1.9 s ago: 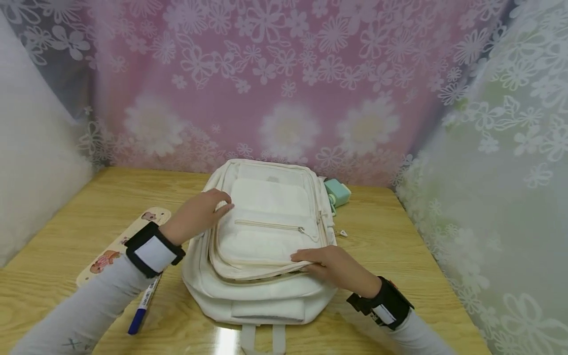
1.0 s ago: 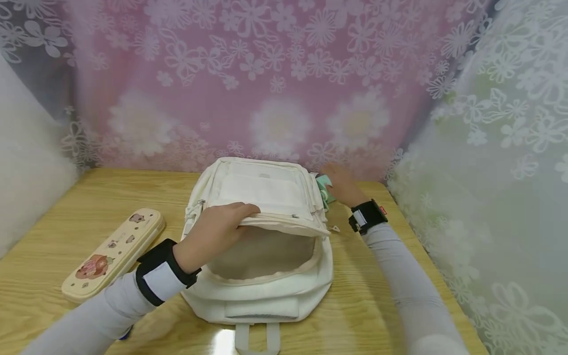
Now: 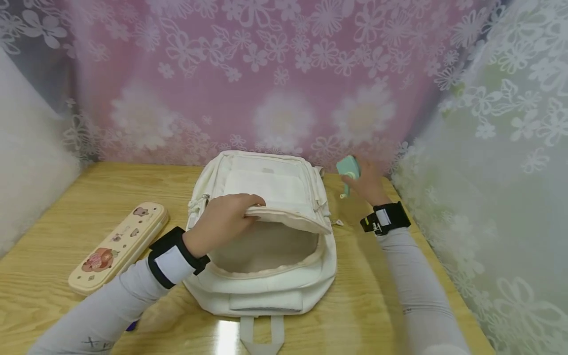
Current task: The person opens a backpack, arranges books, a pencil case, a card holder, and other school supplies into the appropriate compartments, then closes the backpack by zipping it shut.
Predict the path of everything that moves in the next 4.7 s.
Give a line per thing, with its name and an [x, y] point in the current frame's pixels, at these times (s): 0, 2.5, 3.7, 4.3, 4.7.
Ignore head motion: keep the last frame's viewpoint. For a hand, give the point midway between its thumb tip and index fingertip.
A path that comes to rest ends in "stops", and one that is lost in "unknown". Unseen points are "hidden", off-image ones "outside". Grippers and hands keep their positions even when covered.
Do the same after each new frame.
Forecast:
cream cartoon pencil case: [121, 247] [121, 247] [121, 247] [127, 247] [168, 260]
left hand: [265, 213] [278, 193] [173, 208] [135, 245] [171, 264]

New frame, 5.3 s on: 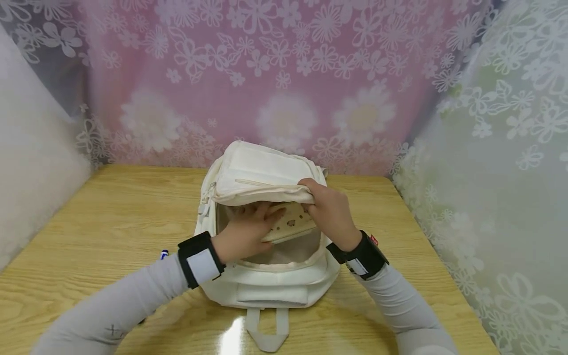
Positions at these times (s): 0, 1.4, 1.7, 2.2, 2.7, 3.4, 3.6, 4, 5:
left hand: [282, 226] [302, 239] [250, 245] [214, 190] [223, 189] [208, 212] [205, 231] [236, 289] [241, 280]
right hand: [303, 192] [303, 194] [301, 226] [283, 228] [259, 184] [258, 184] [257, 184] [257, 184] [248, 294]

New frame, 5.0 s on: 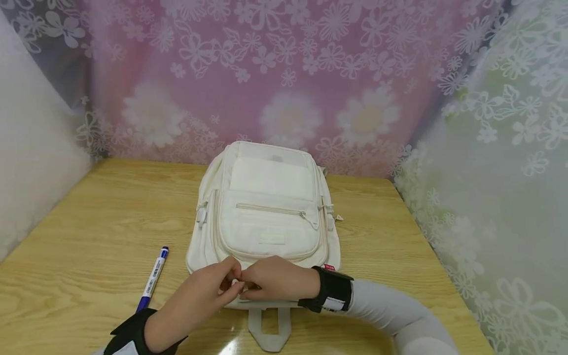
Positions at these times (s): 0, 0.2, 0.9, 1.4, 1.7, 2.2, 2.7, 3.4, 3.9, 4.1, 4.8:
left hand: [245, 280] [235, 271] [236, 265] [240, 260] [240, 262] [242, 267] [241, 267] [241, 256] [292, 199] [311, 194] [314, 196]
right hand: [251, 294] [251, 299] [290, 275] [339, 255] [345, 240] [344, 230] [340, 211] [329, 196] [322, 209] [323, 209] [327, 251]

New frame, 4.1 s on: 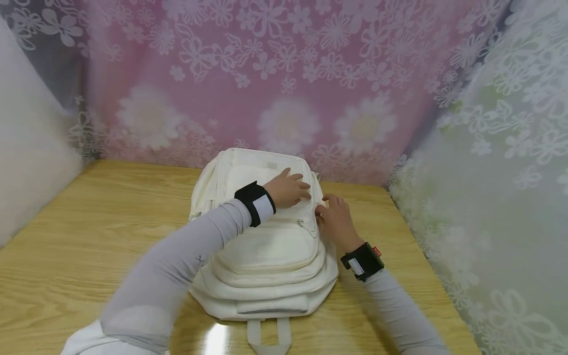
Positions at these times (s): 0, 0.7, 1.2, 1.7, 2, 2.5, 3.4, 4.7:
left hand: [309, 200] [312, 203] [309, 203] [295, 228] [282, 261] [274, 276] [227, 258] unknown
right hand: [321, 216] [324, 259] [279, 272] [285, 271] [288, 269] [296, 255] [296, 245] [311, 198]

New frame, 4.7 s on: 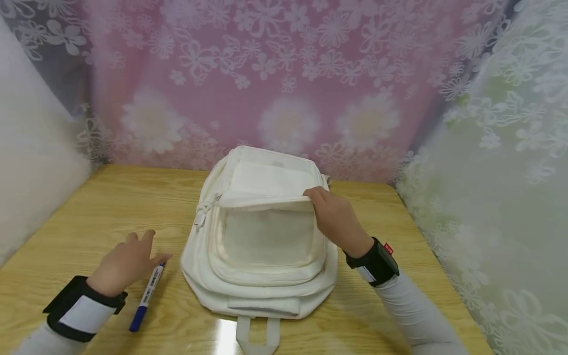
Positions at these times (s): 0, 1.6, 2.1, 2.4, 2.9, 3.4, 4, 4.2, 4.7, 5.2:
right hand: [312, 198] [310, 192] [309, 202] [310, 196] [300, 231] [291, 250] [271, 199] [271, 200] [271, 199] [271, 207]

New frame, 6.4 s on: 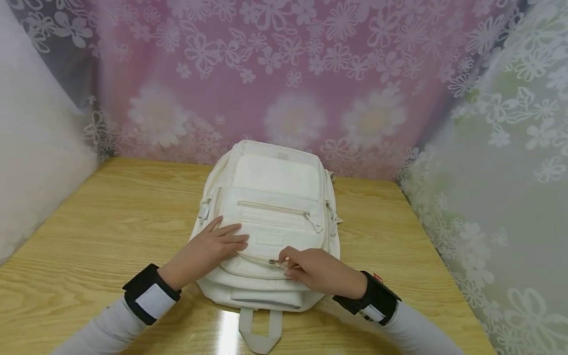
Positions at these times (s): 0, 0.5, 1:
left hand: [245, 249] [243, 251] [223, 197]
right hand: [288, 271] [342, 234] [331, 187]

